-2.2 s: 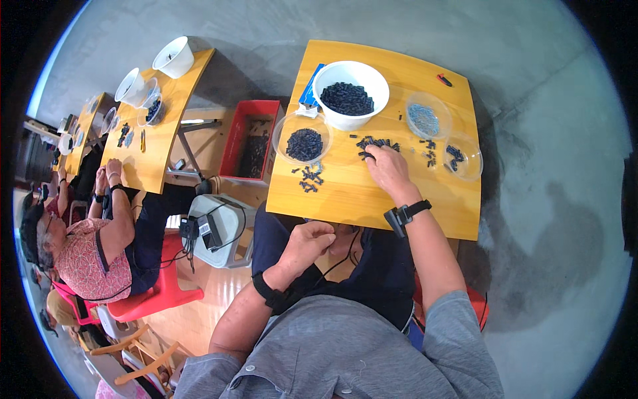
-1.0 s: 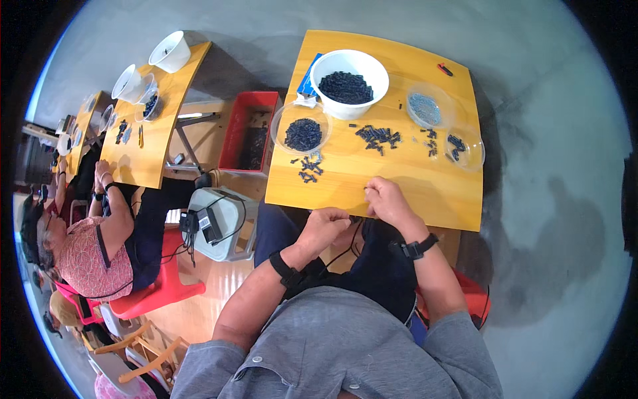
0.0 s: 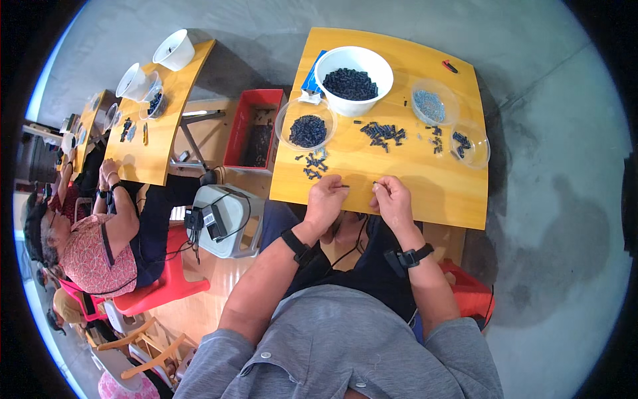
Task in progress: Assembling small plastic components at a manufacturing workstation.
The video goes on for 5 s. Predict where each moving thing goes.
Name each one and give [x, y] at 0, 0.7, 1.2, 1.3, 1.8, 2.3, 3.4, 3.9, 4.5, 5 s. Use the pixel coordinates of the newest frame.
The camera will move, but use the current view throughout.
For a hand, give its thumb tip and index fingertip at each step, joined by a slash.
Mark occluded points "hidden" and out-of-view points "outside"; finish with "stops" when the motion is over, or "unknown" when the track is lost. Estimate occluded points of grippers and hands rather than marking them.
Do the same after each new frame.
small black plastic tube: [375, 183] [368, 190] [365, 198] [365, 198] [361, 207] [352, 229] [340, 225] [358, 209] [371, 211] [372, 219]
tiny pale blue insert: hidden hidden hidden hidden hidden hidden hidden [400, 157] [383, 199] [379, 221]
left hand: [345, 192]/[340, 179] [356, 196]/[356, 187] [360, 201]/[365, 200] [359, 201]/[366, 200] [353, 210]/[362, 207] [346, 231]/[350, 232] [338, 228]/[340, 226] [355, 213]/[357, 211] [367, 217]/[371, 210] [369, 225]/[374, 218]
right hand: [376, 187]/[376, 188] [373, 192]/[369, 190] [370, 203]/[367, 197] [371, 204]/[369, 198] [367, 212]/[364, 208] [366, 213]/[362, 211] [407, 143]/[408, 142] [404, 158]/[403, 158] [392, 200]/[387, 200] [391, 220]/[384, 219]

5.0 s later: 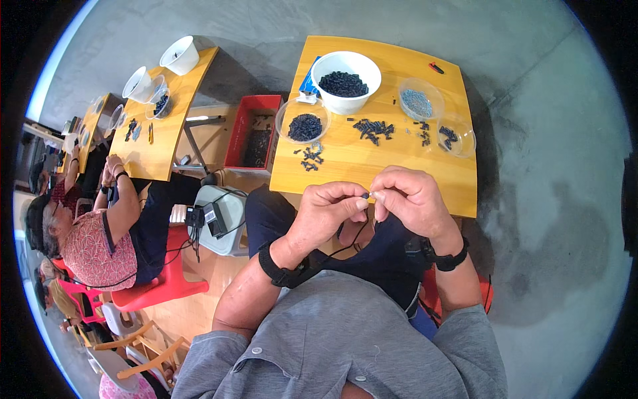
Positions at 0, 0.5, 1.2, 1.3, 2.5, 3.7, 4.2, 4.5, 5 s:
small black plastic tube: [365, 196] [361, 198] [345, 184] [344, 182] [350, 203] [363, 186] [365, 187] [363, 188] [355, 205]
tiny pale blue insert: [371, 194] [367, 193] [363, 190] [357, 191] hidden hidden hidden hidden hidden
left hand: [362, 201]/[366, 195] [359, 203]/[363, 198] [347, 189]/[351, 182] [340, 186]/[345, 181] [347, 210]/[350, 205] [359, 193]/[363, 192] [364, 195]/[367, 193] [362, 194]/[366, 194] [357, 206]/[361, 208]
right hand: [382, 193]/[375, 192] [377, 192]/[371, 192] [370, 191]/[367, 191] [365, 192]/[360, 193] [360, 199]/[356, 199] [374, 190]/[375, 188] [376, 190]/[376, 188] [374, 192]/[372, 186] [362, 207]/[362, 207]

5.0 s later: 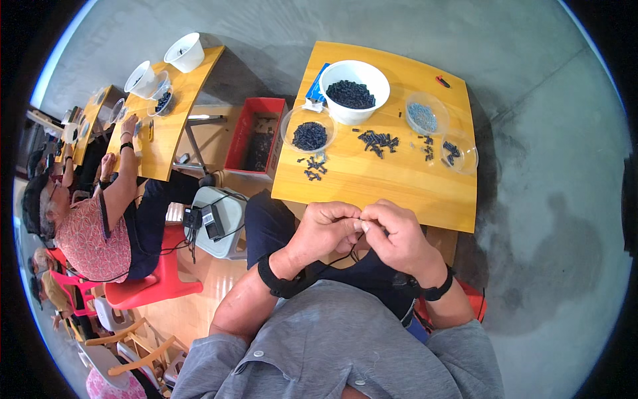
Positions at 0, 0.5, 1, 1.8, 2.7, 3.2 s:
small black plastic tube: [359, 219] [358, 215] [343, 214] [351, 206] [364, 214] [364, 212]
small black plastic plug: hidden hidden [381, 155] [391, 159] [371, 207] [369, 207]
left hand: [361, 220]/[364, 223] [353, 222]/[356, 224] [340, 220]/[343, 220] [349, 211]/[352, 210] [362, 218]/[366, 218] [362, 216]/[366, 216]
right hand: [367, 223]/[367, 223] [382, 173]/[380, 173] [383, 159]/[386, 158] [394, 162]/[392, 159] [379, 208]/[375, 203] [376, 208]/[373, 203]

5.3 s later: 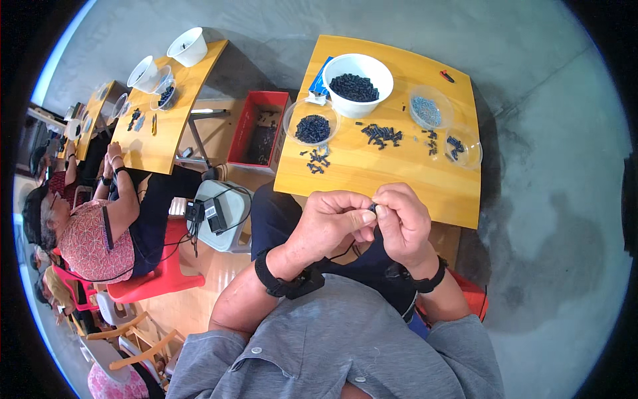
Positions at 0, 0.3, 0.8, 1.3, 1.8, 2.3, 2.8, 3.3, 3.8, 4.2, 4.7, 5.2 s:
small black plastic tube: [372, 207] [371, 207] [369, 206] [366, 206] [368, 205] [369, 204] [372, 202] [375, 215] [376, 234] [370, 225] [363, 215] [360, 209]
left hand: [371, 212]/[376, 214] [370, 212]/[375, 214] [366, 211]/[371, 213] [366, 210]/[368, 213] [367, 209]/[372, 212] [370, 208]/[373, 213] [370, 208]/[375, 206] [374, 220]/[381, 216] [374, 243]/[388, 235] [366, 239]/[380, 233] [361, 224]/[370, 222] [358, 215]/[360, 221]
right hand: [380, 206]/[377, 199] [381, 203]/[378, 199] [377, 204]/[374, 202] [374, 204]/[371, 202] [376, 204]/[372, 202] [378, 204]/[374, 202] [392, 191]/[374, 210] [386, 195]/[373, 238] [377, 217]/[378, 251] [365, 219]/[349, 237] [369, 194]/[370, 235] [372, 189]/[364, 231]

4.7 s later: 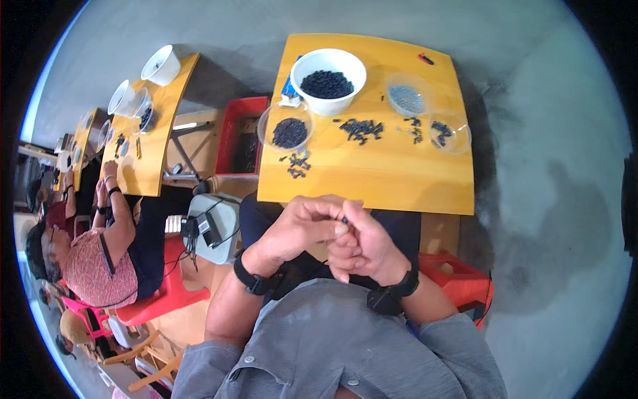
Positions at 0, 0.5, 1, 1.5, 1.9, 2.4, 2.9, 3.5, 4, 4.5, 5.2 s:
small black plastic tube: hidden hidden hidden hidden hidden hidden hidden hidden hidden [340, 136] [327, 197]
left hand: [343, 230]/[352, 227] [340, 220]/[342, 226] [342, 229]/[351, 222] [333, 224]/[336, 218] [323, 224]/[327, 221] [313, 223]/[316, 220] [312, 222]/[315, 219] [310, 221]/[314, 219] [310, 218]/[313, 220] [308, 213]/[312, 211] [320, 206]/[322, 199]
right hand: [349, 198]/[355, 240] [353, 191]/[347, 236] [349, 207]/[345, 238] [447, 132]/[445, 151] [397, 142]/[399, 143] [362, 144]/[370, 137] [365, 145]/[367, 139] [356, 135]/[355, 129] [351, 138]/[352, 134] [342, 140]/[343, 139] [335, 197]/[330, 195]

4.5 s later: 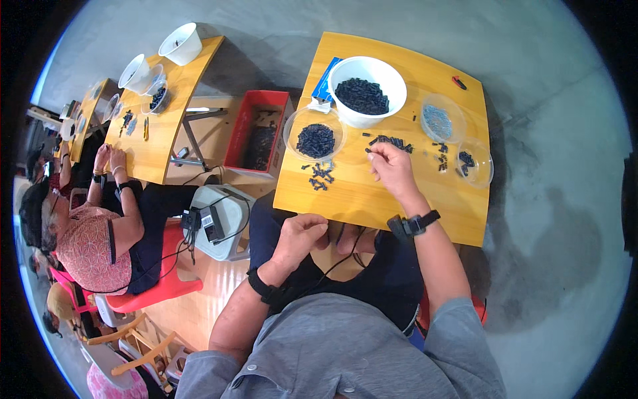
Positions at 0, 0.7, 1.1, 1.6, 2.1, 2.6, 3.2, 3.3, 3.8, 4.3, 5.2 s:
small black plastic tube: [368, 151] [352, 219] [355, 235] [352, 232] [346, 237] [346, 237] [360, 230] [361, 232] [373, 240] [373, 242] [387, 246]
left hand: [325, 227]/[329, 226] [345, 227]/[347, 219] [353, 239]/[354, 235] [350, 236]/[352, 236] [343, 241]/[346, 241] [344, 240]/[347, 240] [355, 235]/[360, 234] [357, 237]/[362, 235] [368, 246]/[373, 242] [370, 248]/[374, 247] [381, 249]/[387, 245]
right hand: [370, 156]/[370, 154] [361, 219]/[355, 217] [362, 236]/[355, 237] [359, 228]/[354, 232] [428, 161]/[428, 157] [427, 155]/[428, 156] [413, 177]/[409, 178] [406, 185]/[401, 185] [387, 241]/[382, 238] [383, 244]/[378, 245] [397, 250]/[396, 246]

